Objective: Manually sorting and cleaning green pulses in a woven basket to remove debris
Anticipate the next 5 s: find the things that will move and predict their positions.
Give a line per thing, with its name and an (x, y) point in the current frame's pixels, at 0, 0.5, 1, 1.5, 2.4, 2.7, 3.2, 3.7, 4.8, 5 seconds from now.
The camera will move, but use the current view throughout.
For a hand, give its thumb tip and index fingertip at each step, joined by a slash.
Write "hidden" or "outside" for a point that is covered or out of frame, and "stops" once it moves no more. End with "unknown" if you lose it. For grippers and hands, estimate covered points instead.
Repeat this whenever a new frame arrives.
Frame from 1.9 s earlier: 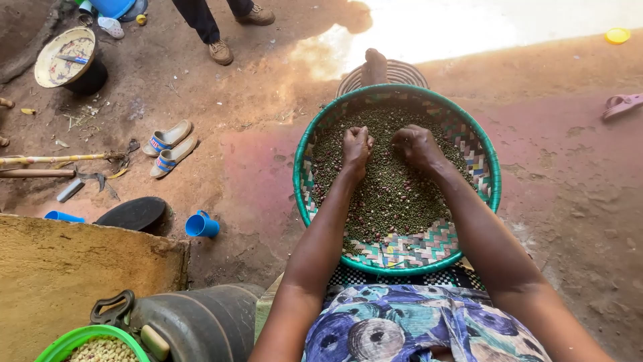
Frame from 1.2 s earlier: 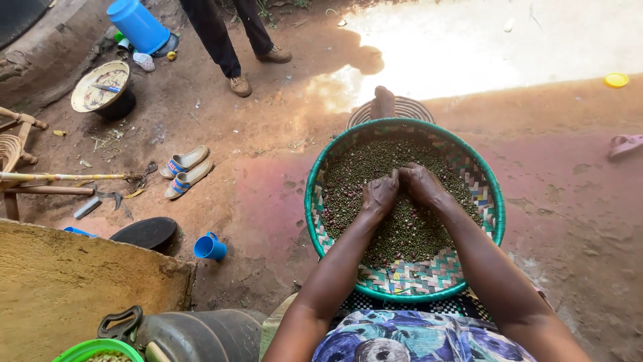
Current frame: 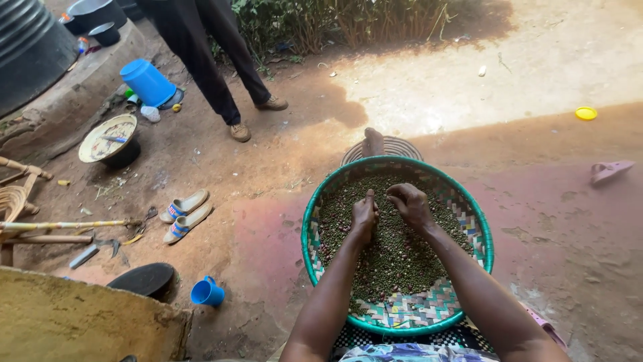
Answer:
handful of red beans: hidden (368, 208) (361, 207) (348, 202) hidden hidden hidden hidden (387, 216) (383, 213)
left hand: (369, 190)/(377, 208) (359, 187)/(370, 192) (349, 187)/(359, 195) (334, 188)/(344, 187) (391, 198)/(380, 179) (378, 194)/(362, 174) (386, 201)/(380, 174) (378, 200)/(385, 173) (384, 196)/(392, 191) (387, 196)/(397, 191)
right hand: (388, 193)/(386, 188) (378, 224)/(379, 216) (391, 198)/(385, 191) (373, 198)/(365, 196) (398, 191)/(381, 185) (403, 188)/(386, 182) (412, 190)/(392, 185) (401, 187)/(382, 184) (393, 188)/(380, 174) (379, 195)/(375, 174)

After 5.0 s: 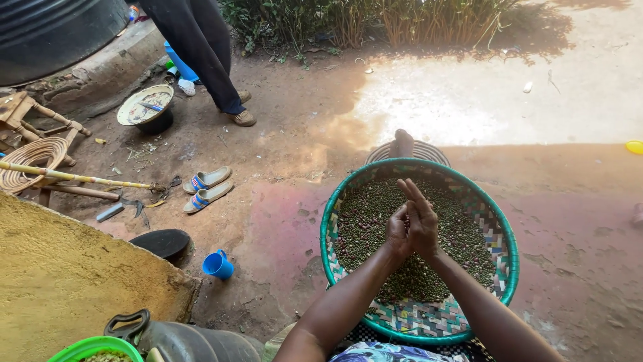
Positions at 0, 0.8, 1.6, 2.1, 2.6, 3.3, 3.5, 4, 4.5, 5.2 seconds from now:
handful of red beans: (408, 221) (401, 219) hidden hidden (426, 213) (409, 221) (407, 224) (399, 225) (402, 219) (398, 219)
left hand: (414, 204)/(425, 201) (382, 191)/(397, 198) (418, 204)/(416, 178) (428, 210)/(422, 182) (402, 198)/(394, 179) (407, 199)/(418, 198) (411, 198)/(415, 206) (404, 205)/(402, 207) (395, 199)/(402, 208) (388, 200)/(398, 209)
right hand: (409, 203)/(407, 180) (404, 202)/(399, 194) (419, 208)/(409, 211) (422, 194)/(410, 204) (434, 194)/(425, 191) (422, 199)/(409, 187) (413, 202)/(401, 186) (400, 205)/(392, 192) (405, 205)/(394, 197) (405, 202)/(399, 197)

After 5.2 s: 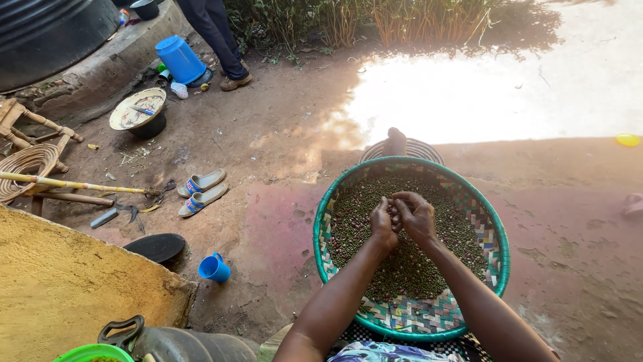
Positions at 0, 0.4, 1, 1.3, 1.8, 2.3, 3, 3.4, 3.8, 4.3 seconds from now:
handful of red beans: (393, 214) (377, 208) (400, 212) hidden hidden hidden (410, 208) (403, 217) (396, 220) (388, 208)
left hand: (383, 196)/(392, 204) (360, 191)/(370, 193) (392, 187)/(396, 176) (423, 212)/(423, 184) (415, 208)/(424, 187) (411, 206)/(432, 193) (401, 194)/(400, 182) (395, 198)/(401, 198) (382, 200)/(395, 203) (374, 189)/(384, 195)
right hand: (398, 197)/(393, 193) (391, 197)/(384, 194) (394, 208)/(387, 198) (398, 209)/(392, 200) (399, 203)/(393, 196) (403, 200)/(396, 195) (416, 190)/(410, 185) (410, 190)/(397, 185) (406, 191)/(400, 178) (395, 220)/(391, 218)

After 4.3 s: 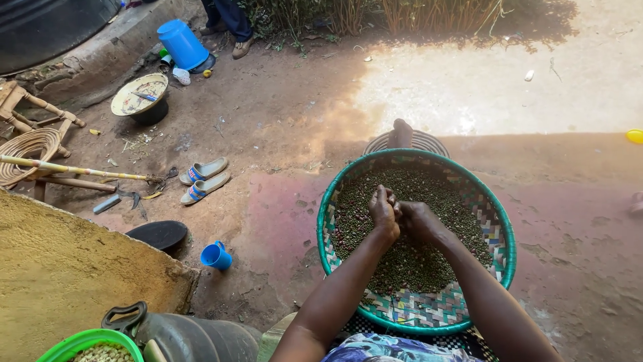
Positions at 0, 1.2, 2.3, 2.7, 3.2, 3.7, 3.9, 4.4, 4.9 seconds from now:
left hand: (379, 185)/(390, 191) (395, 185)/(401, 183) (396, 183)/(409, 190) (390, 181)/(404, 187) (373, 181)/(386, 182) (373, 185)/(384, 186) (378, 187)/(385, 187) stops
right hand: (399, 216)/(396, 215) (414, 217)/(421, 211) (399, 216)/(399, 196) (391, 233)/(392, 230) (434, 196)/(419, 181) (422, 193)/(420, 190) (413, 196)/(413, 193) (420, 194)/(416, 192) (429, 188)/(427, 186)

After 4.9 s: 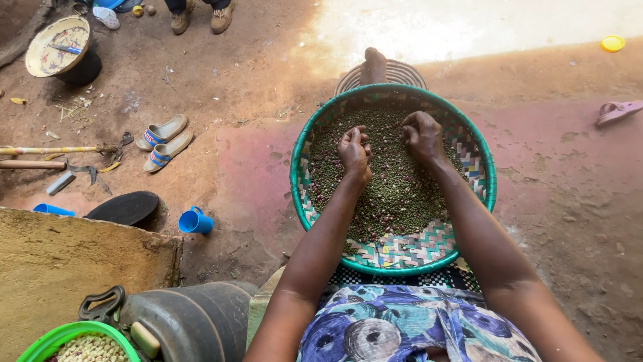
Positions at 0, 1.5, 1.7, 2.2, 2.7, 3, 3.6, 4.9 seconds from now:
right hand: (407, 124)/(405, 122) (405, 120)/(397, 120) (388, 128)/(388, 119) (397, 117)/(388, 114) (380, 143)/(377, 136) (385, 143)/(382, 143) (392, 141)/(388, 136) (398, 128)/(395, 122)

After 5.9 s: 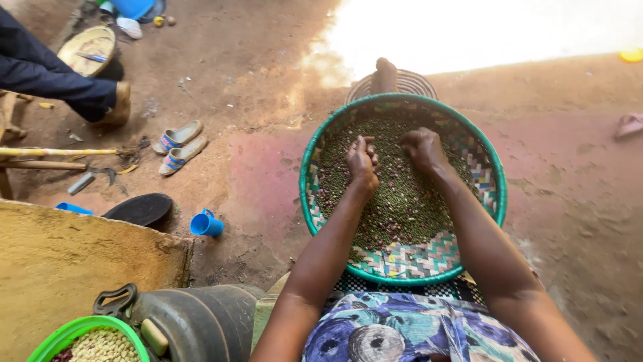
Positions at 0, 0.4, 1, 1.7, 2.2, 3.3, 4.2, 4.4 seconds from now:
left hand: (358, 137)/(372, 140) (362, 138)/(375, 140) (369, 142)/(381, 147) (367, 135)/(382, 148) (371, 136)/(388, 143) (375, 142)/(386, 143) (369, 137)/(381, 142) (364, 139)/(377, 141)
right hand: (403, 147)/(400, 143) (405, 140)/(403, 136) (388, 138)/(382, 137) (399, 145)/(397, 145) (397, 147)/(393, 145) (397, 135)/(399, 132) (398, 140)/(389, 142) (401, 143)/(402, 138)

